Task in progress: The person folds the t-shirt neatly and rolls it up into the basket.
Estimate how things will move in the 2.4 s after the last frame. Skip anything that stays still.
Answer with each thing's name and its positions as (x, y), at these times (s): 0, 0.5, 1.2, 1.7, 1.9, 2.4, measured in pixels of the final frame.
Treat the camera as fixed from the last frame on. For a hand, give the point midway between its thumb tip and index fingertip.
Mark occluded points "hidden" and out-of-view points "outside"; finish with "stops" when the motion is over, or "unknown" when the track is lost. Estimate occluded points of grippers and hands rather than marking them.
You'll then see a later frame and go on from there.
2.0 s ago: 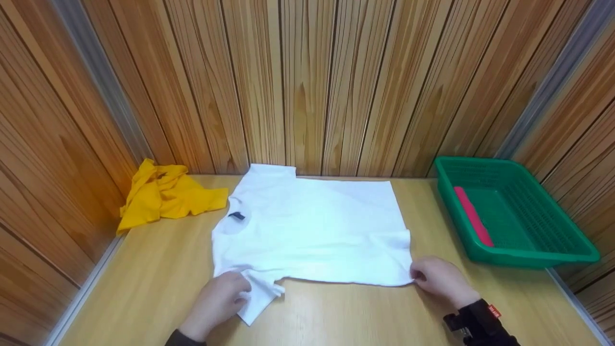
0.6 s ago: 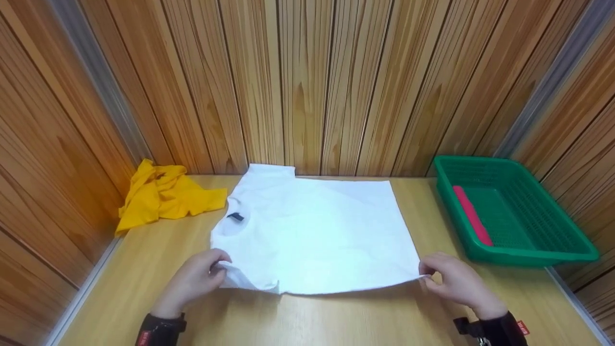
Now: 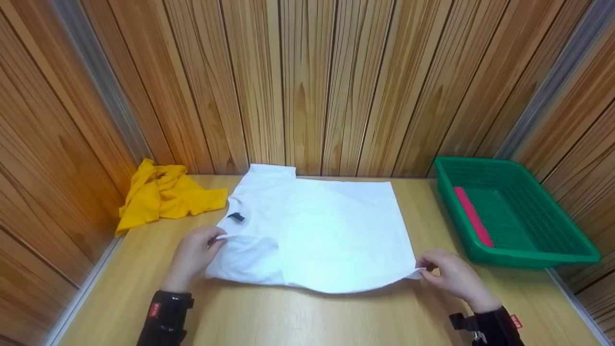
white t-shirt: (312, 234) (313, 227) (315, 222) stops
left hand: (232, 241) (237, 221) (242, 204) (248, 194) (251, 193) (254, 194)
right hand: (423, 272) (422, 258) (418, 239) (419, 234) stops

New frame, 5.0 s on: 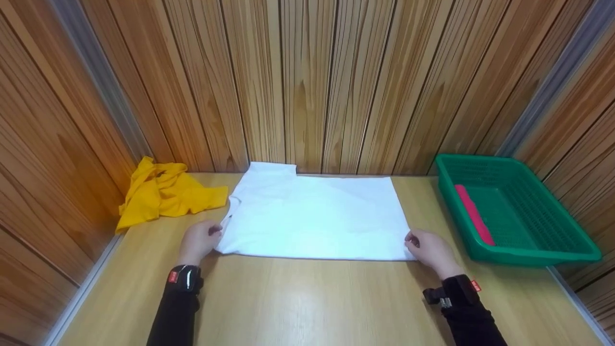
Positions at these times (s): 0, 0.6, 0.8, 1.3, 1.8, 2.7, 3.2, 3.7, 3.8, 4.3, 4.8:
white t-shirt: (315, 215) (315, 216) (315, 216) (315, 220) (315, 226) (315, 236) (315, 243) stops
left hand: (226, 231) (228, 242) (229, 246) (225, 251) (222, 261) (217, 274) (214, 284) (215, 285) (216, 281) (238, 244) (241, 239)
right hand: (411, 244) (413, 259) (413, 259) (415, 263) (418, 270) (424, 284) (428, 293) (430, 297) (429, 293) (411, 252) (405, 243)

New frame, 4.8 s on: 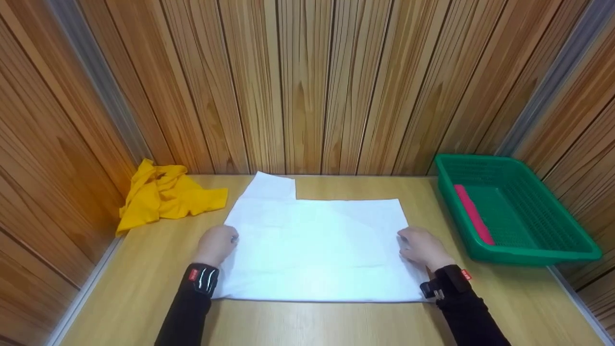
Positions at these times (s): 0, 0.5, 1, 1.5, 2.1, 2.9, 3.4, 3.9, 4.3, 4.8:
white t-shirt: (315, 248) (315, 248) (315, 248) (316, 252) (318, 258) stops
left hand: (241, 240) (242, 243) (243, 245) (241, 250) (241, 257) stops
right hand: (405, 244) (405, 246) (406, 246) (409, 250) (412, 256) (412, 230) (412, 212) (408, 211) (406, 210) (405, 218)

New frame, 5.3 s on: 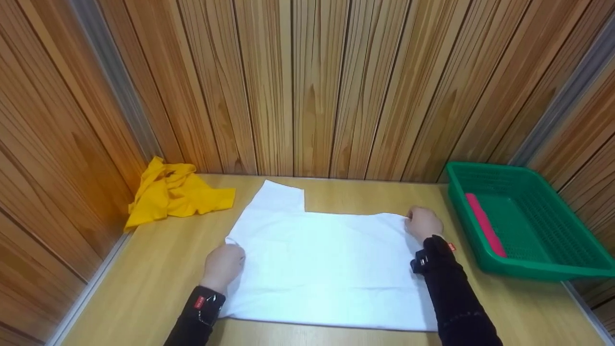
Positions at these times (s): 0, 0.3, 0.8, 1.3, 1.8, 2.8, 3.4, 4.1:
left hand: (246, 260) (246, 261) (246, 260) (250, 245) (243, 220) (247, 223) (265, 230) (280, 259)
right hand: (413, 222) (411, 218) (404, 245) (401, 252) stops

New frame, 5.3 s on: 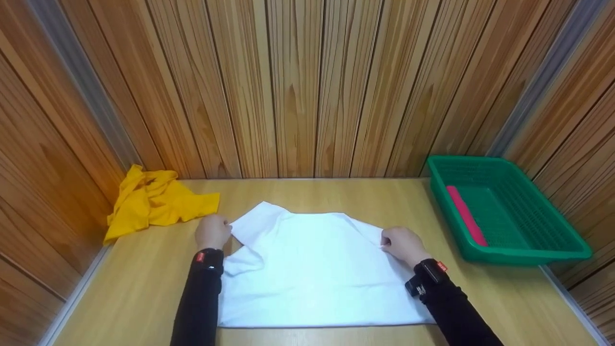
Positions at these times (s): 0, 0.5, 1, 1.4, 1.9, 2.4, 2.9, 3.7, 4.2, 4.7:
left hand: (235, 227) (234, 230) (234, 221) (234, 198) (242, 180) (244, 172) (253, 172) (252, 198) (250, 230) (244, 261)
right hand: (387, 248) (387, 248) (388, 246) (393, 226) (401, 218) (402, 212) (402, 211) (403, 221) (402, 229) (409, 241)

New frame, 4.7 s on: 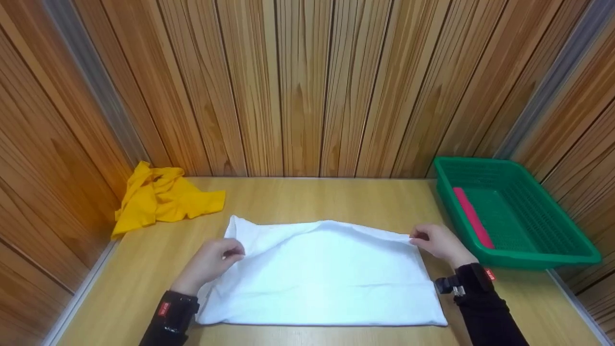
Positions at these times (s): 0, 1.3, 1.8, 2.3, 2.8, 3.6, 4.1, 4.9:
left hand: (250, 258) (232, 289) (231, 297) (227, 310) (226, 308) (225, 314) (229, 315) (259, 266)
right hand: (414, 242) (422, 262) (423, 264) (424, 265) (426, 263) (429, 268) (427, 269) (420, 264)

